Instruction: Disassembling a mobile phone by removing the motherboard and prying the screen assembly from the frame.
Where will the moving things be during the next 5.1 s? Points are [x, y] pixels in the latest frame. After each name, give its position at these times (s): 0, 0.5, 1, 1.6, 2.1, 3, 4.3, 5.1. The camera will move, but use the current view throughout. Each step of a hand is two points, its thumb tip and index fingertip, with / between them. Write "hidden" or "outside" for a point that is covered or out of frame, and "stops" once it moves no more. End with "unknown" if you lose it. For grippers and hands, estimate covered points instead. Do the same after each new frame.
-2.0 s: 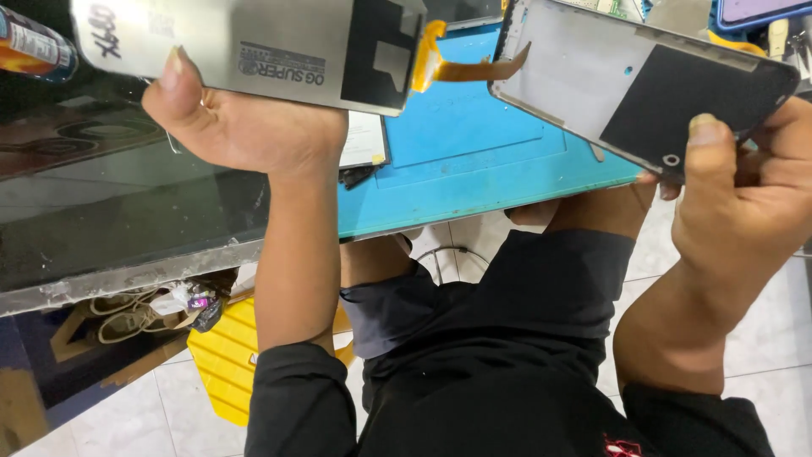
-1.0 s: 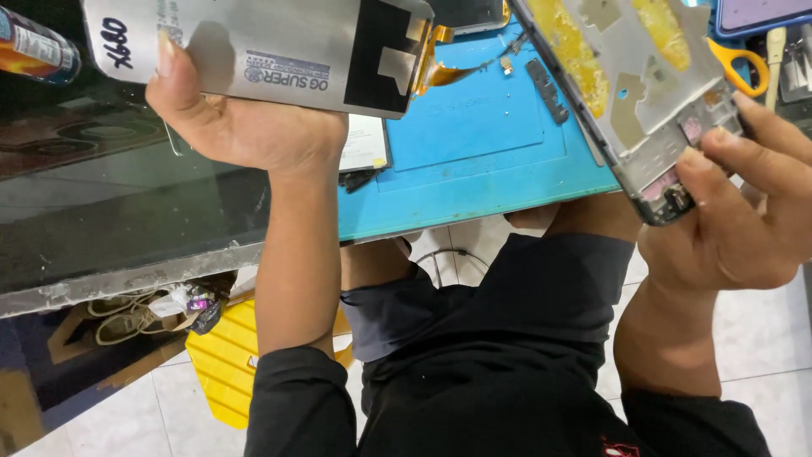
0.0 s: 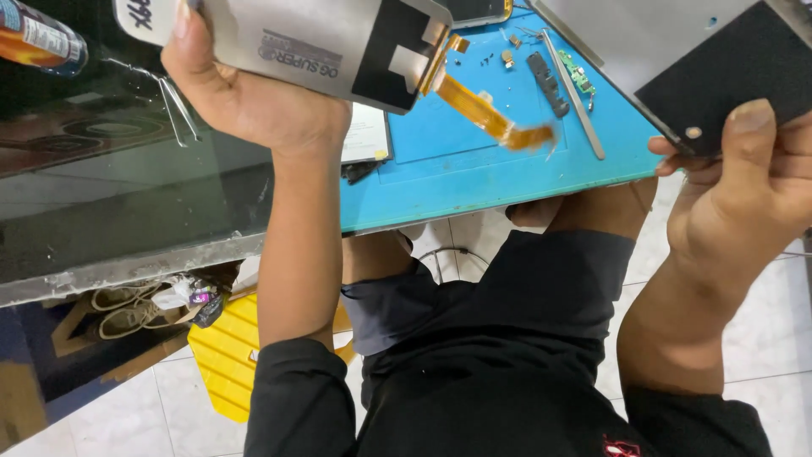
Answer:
phone screen assembly with orange flex cable: [212, 106] [189, 141] [260, 155] [289, 146] stops
grey and black phone frame: [679, 51] [571, 114] [504, 137] [492, 136] [487, 162] [474, 172] stops
right hand: [749, 107]/[736, 106] [663, 95]/[654, 93] [576, 98]/[587, 73] [561, 97]/[564, 57] [532, 164]/[569, 93] [518, 182]/[551, 119] [555, 184]/[581, 128] [608, 131]/[606, 117]

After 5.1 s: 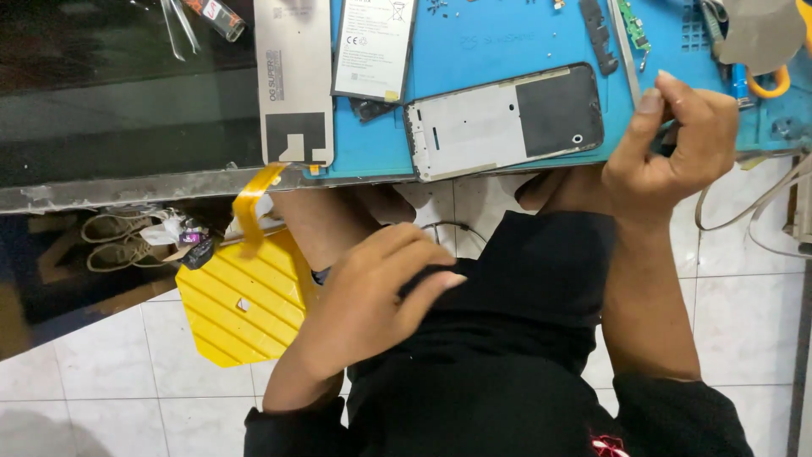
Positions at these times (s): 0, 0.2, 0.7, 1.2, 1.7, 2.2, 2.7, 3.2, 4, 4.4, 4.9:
phone screen assembly with orange flex cable: [294, 74] [294, 74] [294, 74] [291, 77] [287, 81] outside [532, 23] [491, 51] [489, 99] [478, 98] [488, 116]
grey and black phone frame: [504, 123] [504, 123] [506, 122] [247, 68] [185, 78] [224, 49] [310, 46] [305, 59] stops
left hand: [458, 274]/[449, 262] [516, 222]/[501, 151] [491, 176]/[481, 122] [299, 125]/[204, 82] [238, 115]/[130, 78] [271, 92]/[182, 63] [344, 80]/[272, 49] [436, 29]/[498, 4] [413, 57]/[536, 76] [422, 60]/[519, 79] [453, 96]/[503, 36]
right hand: [661, 95]/[662, 79] [670, 99]/[667, 81] [668, 103]/[665, 85] [339, 212]/[327, 148] [304, 163]/[304, 170] [481, 32]/[508, 27] [561, 150]/[583, 141] [457, 214]/[441, 199] [599, 26]/[598, 1] [466, 109]/[476, 33] [488, 126]/[492, 94]

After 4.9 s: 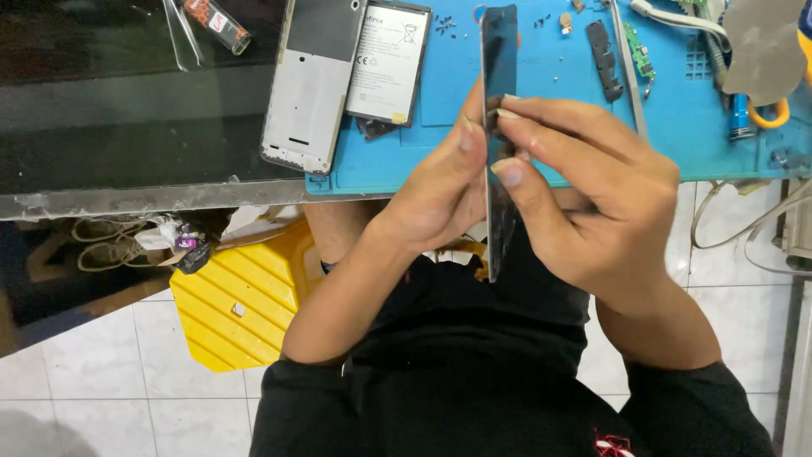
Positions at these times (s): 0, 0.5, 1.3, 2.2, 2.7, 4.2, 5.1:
phone screen assembly with orange flex cable: [500, 140] [512, 63] [503, 25] outside outside outside outside
left hand: [468, 124]/[515, 60] [520, 19]/outside outside outside outside outside outside
right hand: [505, 157]/[510, 125] [557, 73]/[549, 77] [547, 1]/[534, 18] outside outside outside outside

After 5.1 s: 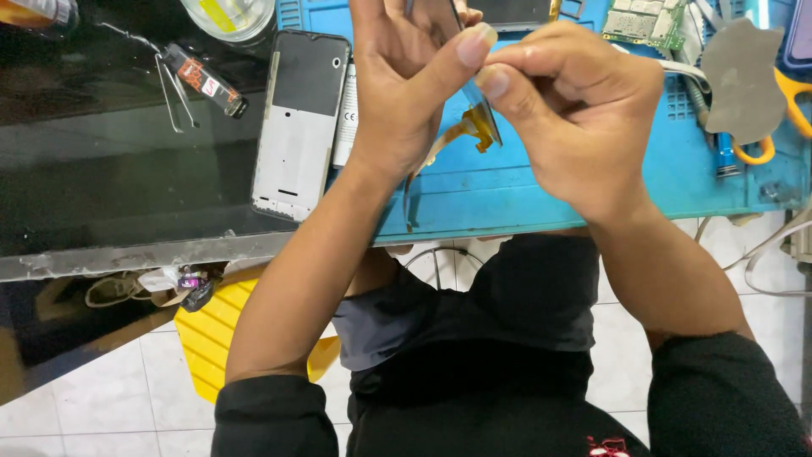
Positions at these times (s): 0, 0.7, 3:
phone screen assembly with orange flex cable: [467, 63] [473, 86] [488, 101]
left hand: [483, 38]/outside [460, 41]/outside [439, 22]/[501, 21]
right hand: [487, 69]/[496, 63] [490, 76]/[489, 85] unknown

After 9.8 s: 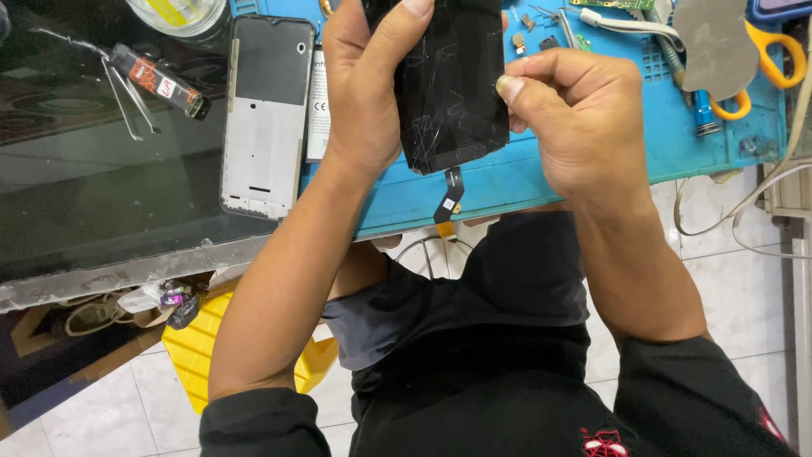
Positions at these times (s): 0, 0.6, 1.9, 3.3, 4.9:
phone screen assembly with orange flex cable: [449, 66] [449, 63] [461, 72] [469, 69] [459, 76]
left hand: [420, 2]/[423, 13] outside/[421, 14] [452, 4]/[446, 28] [455, 3]/[445, 26] [448, 14]/[446, 9]
right hand: [505, 81]/[501, 80] [500, 73]/[495, 77] [522, 38]/[527, 50] [541, 1]/[552, 34] unknown

